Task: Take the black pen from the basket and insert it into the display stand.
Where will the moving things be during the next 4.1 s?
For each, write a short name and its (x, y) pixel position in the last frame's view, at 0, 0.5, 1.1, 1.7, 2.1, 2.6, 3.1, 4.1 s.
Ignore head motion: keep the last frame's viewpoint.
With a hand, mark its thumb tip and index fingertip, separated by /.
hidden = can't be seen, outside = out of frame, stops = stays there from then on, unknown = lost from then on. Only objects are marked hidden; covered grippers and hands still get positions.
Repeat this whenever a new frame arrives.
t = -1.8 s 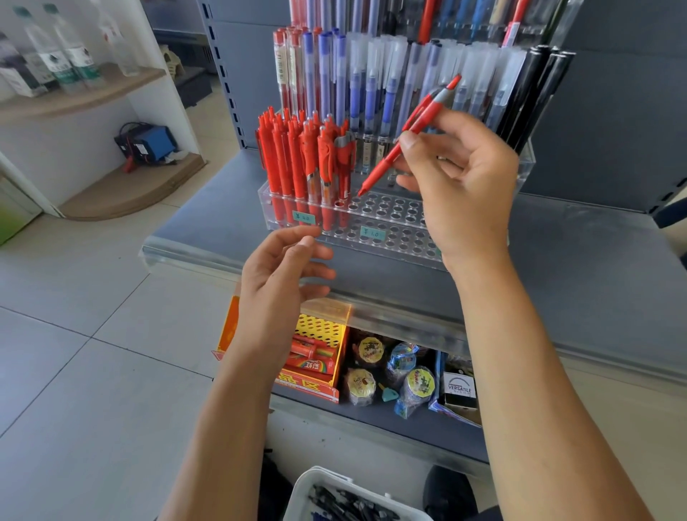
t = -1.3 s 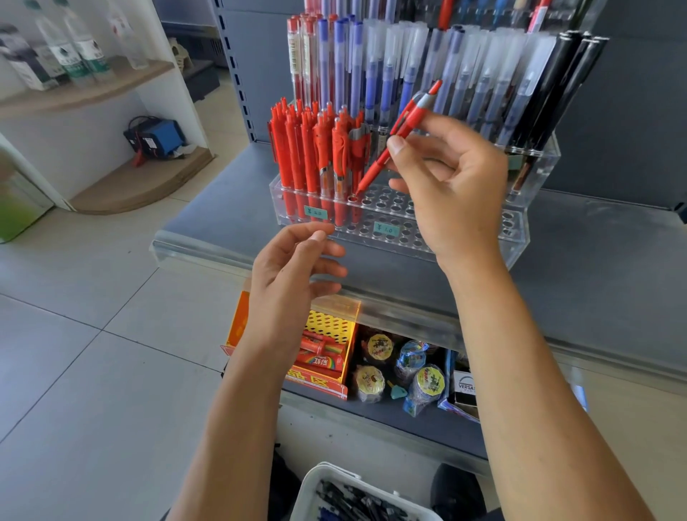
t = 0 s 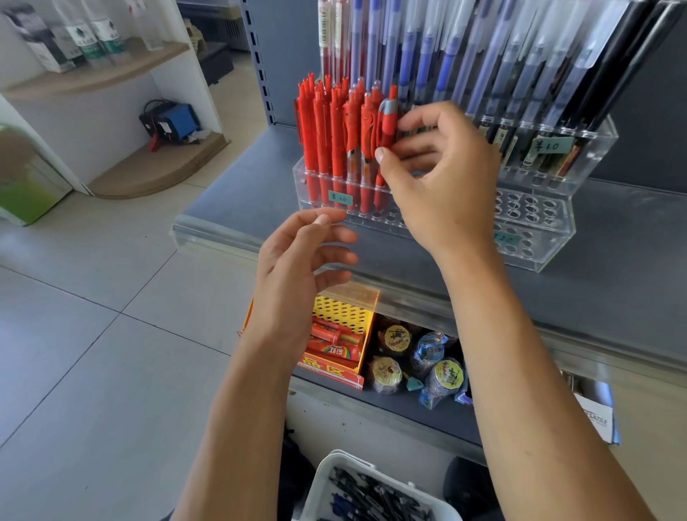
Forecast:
left hand: (323, 223)/(347, 218) (323, 223)/(347, 220) (338, 251)/(368, 243) (324, 392)/(377, 377) (320, 469)/(369, 457) (319, 450)/(367, 461) (304, 452)/(350, 462) (283, 458)/(333, 469)
right hand: (383, 148)/(399, 129) (380, 156)/(396, 165) (398, 219)/(407, 182) (462, 452)/(458, 395) outside/(450, 505) outside outside/(398, 515) outside

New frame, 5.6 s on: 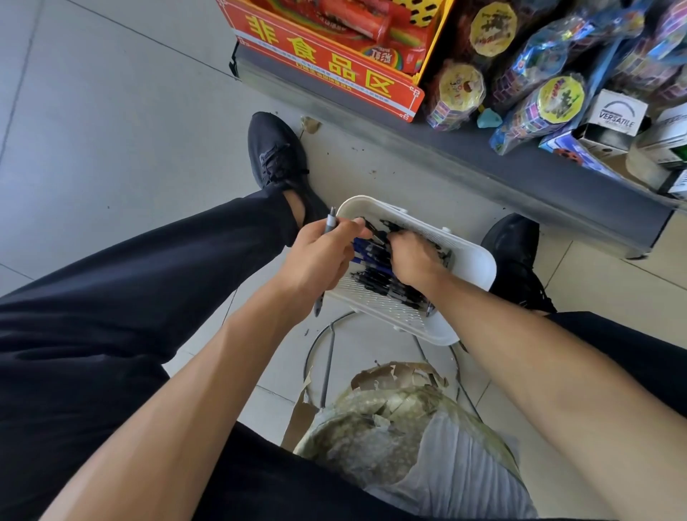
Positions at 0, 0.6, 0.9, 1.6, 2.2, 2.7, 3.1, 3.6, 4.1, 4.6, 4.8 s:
bunch of grey-black pens: (325, 258) (322, 237) (323, 247) (307, 230) (323, 233) (325, 238) (338, 251) (333, 255) (337, 249) (336, 243) (336, 241)
grey-black pen: hidden (389, 245) (350, 256) hidden hidden hidden hidden hidden hidden hidden hidden
grey-black pen: hidden hidden hidden hidden (381, 255) (381, 263) (340, 259) hidden hidden hidden hidden
grey-black pen: hidden hidden hidden hidden hidden hidden hidden hidden (399, 277) (373, 265) (355, 263)
left hand: (355, 226)/(365, 239) (362, 230)/(354, 246) (387, 231)/(366, 247) (333, 196)/(329, 239) (356, 204)/(326, 252) (374, 222)/(343, 248) (375, 220)/(353, 251) (357, 227)/(352, 248) (363, 229)/(352, 258) (385, 250)/(353, 251) (382, 246)/(347, 245)
right hand: (400, 257)/(393, 249) (393, 272)/(392, 260) (350, 296)/(351, 276) (391, 274)/(387, 263) (388, 278)/(395, 269) (383, 295)/(383, 277) (343, 326)/(334, 310) (411, 276)/(401, 261) (406, 295)/(407, 283) (374, 297)/(379, 276) (355, 299)/(356, 275)

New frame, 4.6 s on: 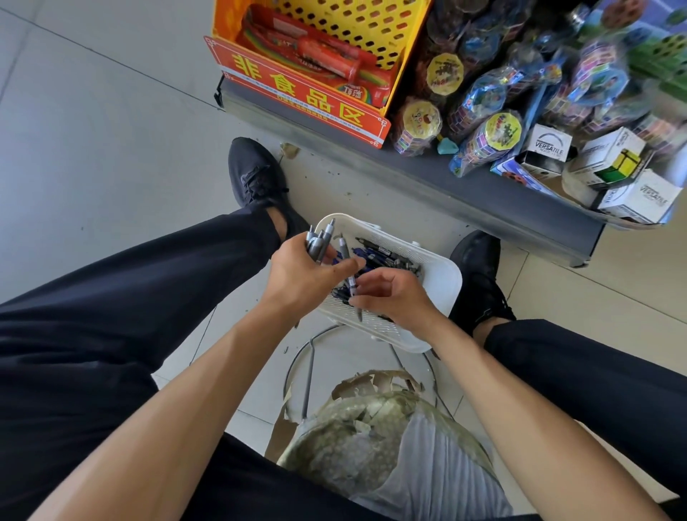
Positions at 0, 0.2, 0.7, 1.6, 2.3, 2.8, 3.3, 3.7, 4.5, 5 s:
bunch of grey-black pens: (316, 252) (316, 251) (314, 251) (319, 253) (318, 245) (330, 256) (320, 260) (322, 259) stops
grey-black pen: (350, 275) (334, 271) hidden hidden hidden hidden hidden hidden hidden hidden
grey-black pen: hidden hidden hidden hidden (359, 299) (334, 281) hidden hidden hidden hidden
grey-black pen: hidden hidden hidden hidden hidden hidden hidden hidden (400, 279) (386, 292)
left hand: (361, 258)/(331, 260) (358, 255)/(326, 255) (334, 233)/(323, 258) (340, 240)/(331, 261) (352, 237)/(326, 258) (375, 250)/(336, 261) (343, 239)/(338, 242) (345, 243)/(336, 248) stops
right hand: (352, 305)/(356, 286) (335, 306)/(335, 283) (389, 281)/(382, 274) (381, 295)/(379, 291) (367, 317)/(366, 310) (334, 303)/(331, 291) (379, 283)/(375, 281) (388, 299)/(405, 290) (393, 295)/(411, 274) (377, 288)/(387, 280)

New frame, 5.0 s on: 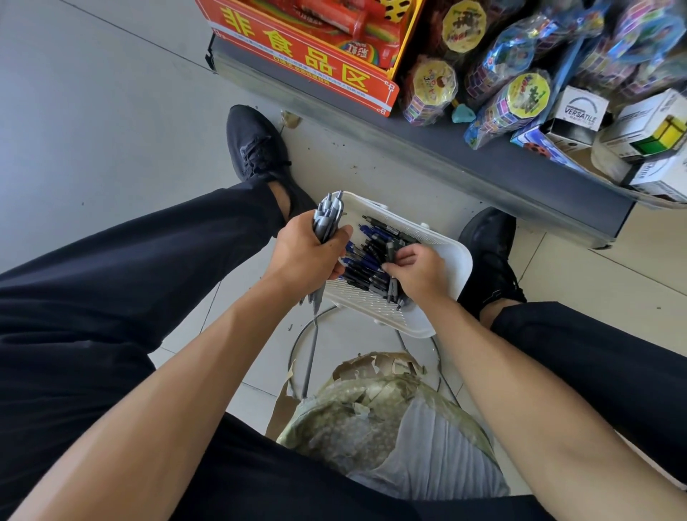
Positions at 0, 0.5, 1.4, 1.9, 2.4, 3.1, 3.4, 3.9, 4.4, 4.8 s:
grey-black pen: (392, 273) (344, 253) hidden hidden hidden hidden hidden hidden hidden hidden
grey-black pen: hidden hidden (402, 275) (380, 270) (353, 226) hidden hidden hidden hidden hidden
grey-black pen: hidden hidden hidden hidden hidden (403, 294) (395, 285) (380, 269) (349, 231) hidden
left hand: (345, 225)/(338, 233) (374, 233)/(342, 235) (341, 222)/(332, 231) (358, 219)/(334, 239) (381, 240)/(343, 241) (344, 229)/(328, 234) (345, 233)/(331, 233) (342, 236)/(334, 236) (366, 237)/(340, 241) (350, 224)/(329, 230)
right hand: (382, 268)/(392, 261) (346, 255)/(350, 221) (394, 278)/(396, 279) (379, 280)/(387, 267) (341, 266)/(356, 234) (417, 296)/(399, 287) (413, 285)/(407, 285) (386, 278)/(380, 267) (344, 265)/(345, 239) (352, 255)/(360, 241)

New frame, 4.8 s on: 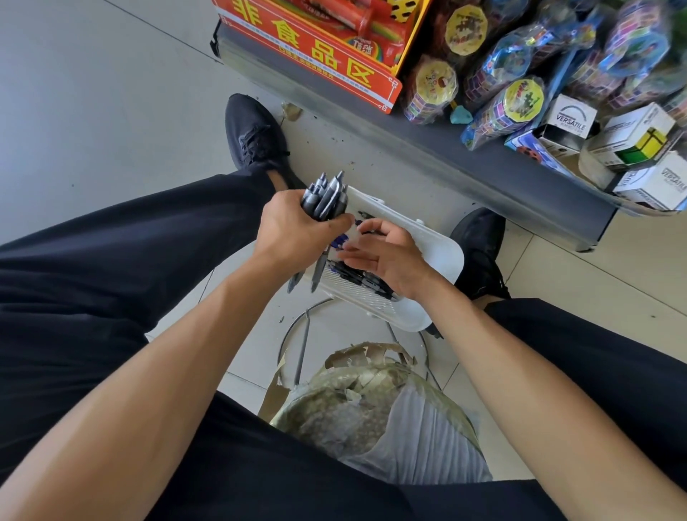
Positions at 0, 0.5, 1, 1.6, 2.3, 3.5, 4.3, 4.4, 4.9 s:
left hand: (350, 215)/(328, 220) (347, 224)/(329, 224) (349, 224)/(330, 224) (349, 229)/(330, 231) (341, 228)/(330, 224) stops
right hand: (349, 246)/(357, 233) (374, 287)/(369, 275) (379, 282)/(375, 261) (377, 279)/(370, 266) (365, 274)/(365, 274) (376, 268)/(381, 242) (387, 255)/(396, 228) (387, 255)/(397, 230) (394, 260)/(396, 251)

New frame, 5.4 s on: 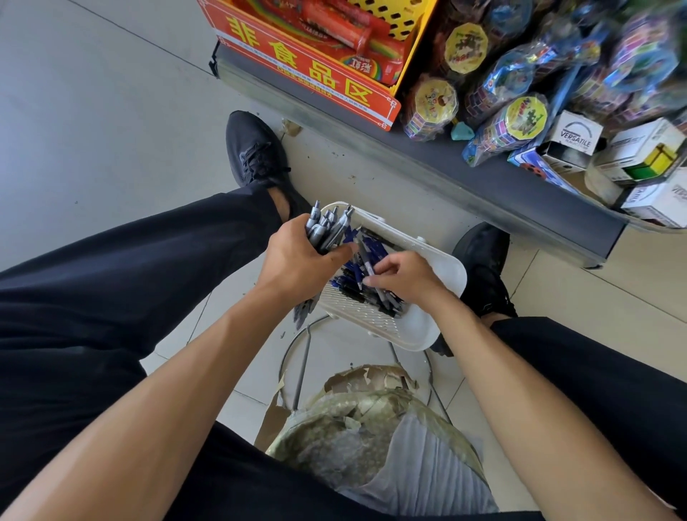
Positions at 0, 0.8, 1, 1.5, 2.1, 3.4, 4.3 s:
grey-black pen: (370, 271) (336, 272) hidden hidden hidden hidden hidden
left hand: (354, 243)/(332, 243) (357, 265)/(336, 253) (348, 258)/(331, 247) (348, 262)/(331, 248) (348, 268)/(330, 251) (331, 247)/(322, 238) (336, 248)/(322, 232)
right hand: (362, 281)/(371, 276) (347, 295)/(346, 274) (389, 270)/(391, 250) (390, 277)/(395, 254) (390, 273)/(389, 268) (383, 289)/(371, 284) (393, 282)/(398, 265)

